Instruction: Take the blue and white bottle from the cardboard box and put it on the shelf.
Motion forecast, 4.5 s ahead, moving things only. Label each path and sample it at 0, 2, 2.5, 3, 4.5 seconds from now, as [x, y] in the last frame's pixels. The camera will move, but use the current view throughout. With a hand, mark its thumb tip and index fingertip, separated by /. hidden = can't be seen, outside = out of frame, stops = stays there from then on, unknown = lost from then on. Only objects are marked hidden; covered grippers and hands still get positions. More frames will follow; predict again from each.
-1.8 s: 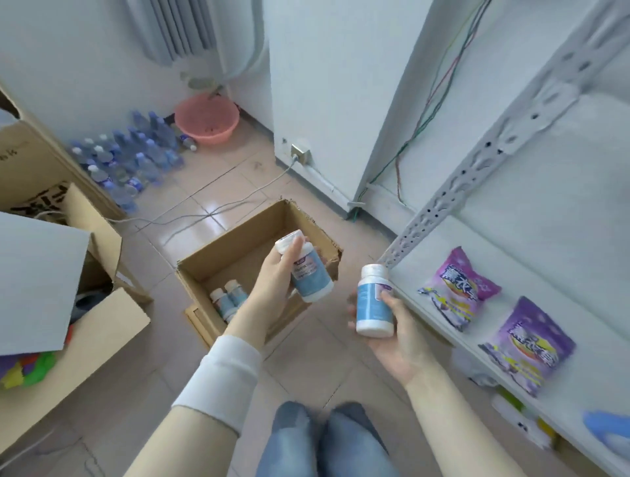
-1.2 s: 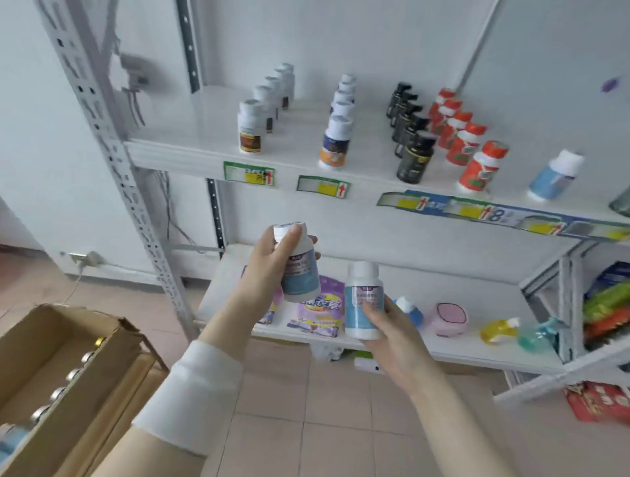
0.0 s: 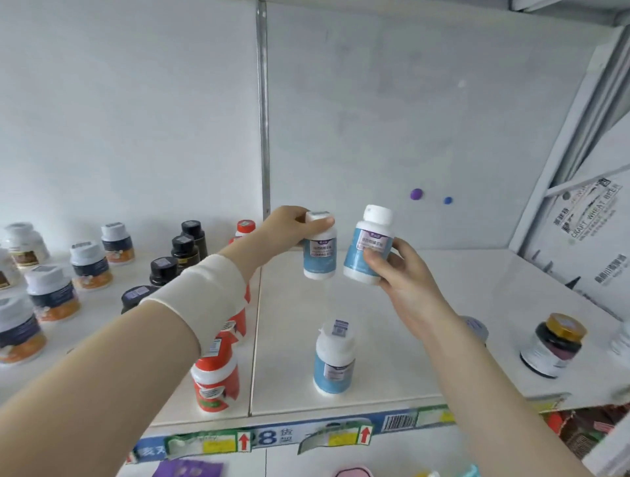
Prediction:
blue and white bottle: [319, 247] [308, 231] stops
blue and white bottle: [368, 244] [311, 249] stops
left hand: [331, 218]/[317, 231] [297, 225]/[294, 210] [119, 302]/[134, 270] unknown
right hand: [362, 251]/[367, 238] [325, 243]/[328, 228] [223, 305]/[228, 269] unknown

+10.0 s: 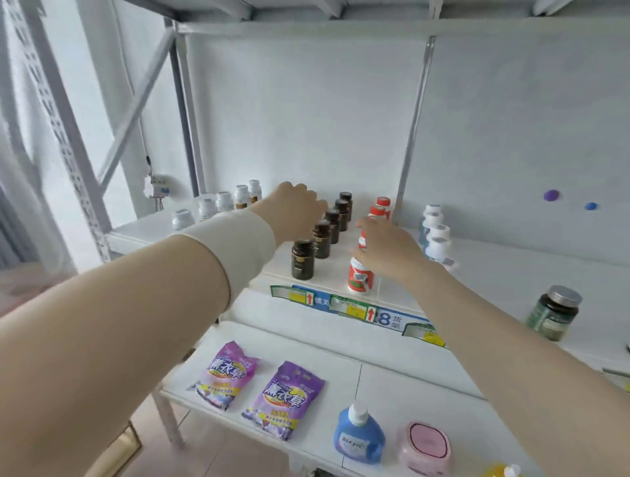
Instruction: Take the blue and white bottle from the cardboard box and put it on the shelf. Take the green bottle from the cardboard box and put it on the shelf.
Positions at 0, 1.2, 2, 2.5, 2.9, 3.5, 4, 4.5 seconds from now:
green bottle with silver cap: hidden outside outside outside outside outside [101, 317] [326, 267]
green bottle with silver cap: hidden [21, 440] [21, 440] [27, 446] [23, 409] [7, 362] [130, 347] [352, 319]
left hand: [315, 221]/[319, 202] outside outside [5, 447]/outside outside outside [112, 289]/[125, 301] [339, 233]/[345, 246]
right hand: [350, 243]/[353, 223] outside [13, 438]/[30, 422] [12, 450]/[34, 438] [16, 414]/[27, 404] outside/[26, 367] [124, 341]/[140, 344] [339, 318]/[355, 312]

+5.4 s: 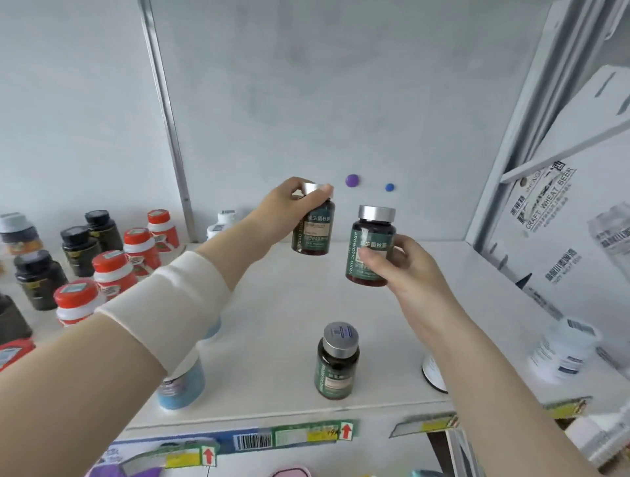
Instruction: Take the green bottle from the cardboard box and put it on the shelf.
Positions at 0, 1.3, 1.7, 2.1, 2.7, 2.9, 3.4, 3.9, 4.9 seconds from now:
green bottle with silver cap: [313, 220] [312, 233] stops
green bottle with silver cap: [370, 246] [320, 252] stops
left hand: [330, 185]/[324, 193] [320, 229]/[312, 221] [322, 229]/[314, 220] [303, 210]/[297, 197] outside unknown
right hand: [358, 251]/[367, 235] [316, 261]/[323, 245] [315, 261]/[323, 244] [328, 232]/[338, 217] outside outside unknown

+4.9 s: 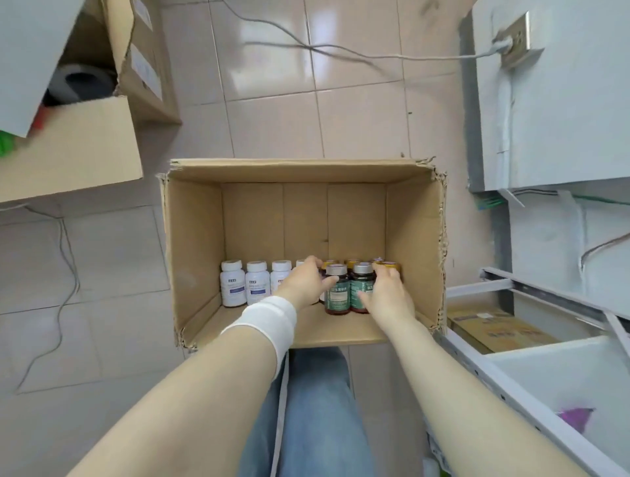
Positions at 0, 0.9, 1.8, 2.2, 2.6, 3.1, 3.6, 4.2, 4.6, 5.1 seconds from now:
green bottle with silver cap: [337, 289] [314, 274] hidden hidden hidden hidden hidden hidden hidden hidden
green bottle with silver cap: [362, 287] [359, 283] outside hidden hidden hidden hidden hidden hidden hidden
left hand: [337, 275]/[320, 263] [317, 259]/[303, 255] unknown

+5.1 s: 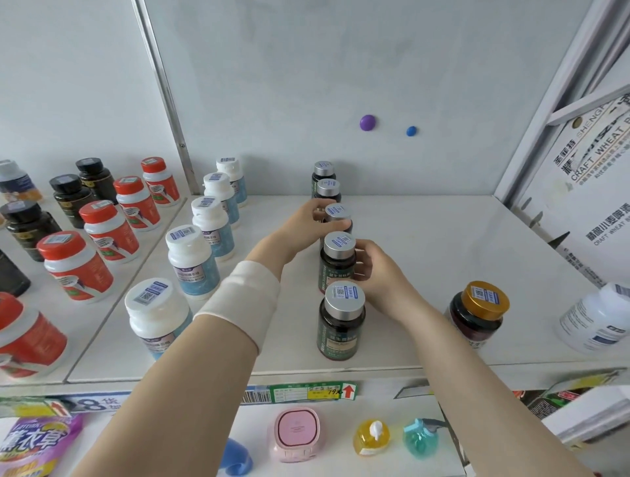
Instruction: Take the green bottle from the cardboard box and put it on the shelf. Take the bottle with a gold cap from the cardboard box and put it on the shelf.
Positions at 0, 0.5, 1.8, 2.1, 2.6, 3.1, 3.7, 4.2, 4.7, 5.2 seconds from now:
green bottle with silver cap: [337, 221] [335, 241] hidden hidden hidden hidden hidden hidden hidden hidden
green bottle with silver cap: [338, 260] [337, 274] hidden hidden hidden hidden hidden hidden hidden hidden
left hand: [350, 223]/[338, 206] [296, 209]/[284, 175] unknown
right hand: [325, 283]/[338, 243] [339, 224]/[347, 193] outside outside outside outside outside outside outside outside

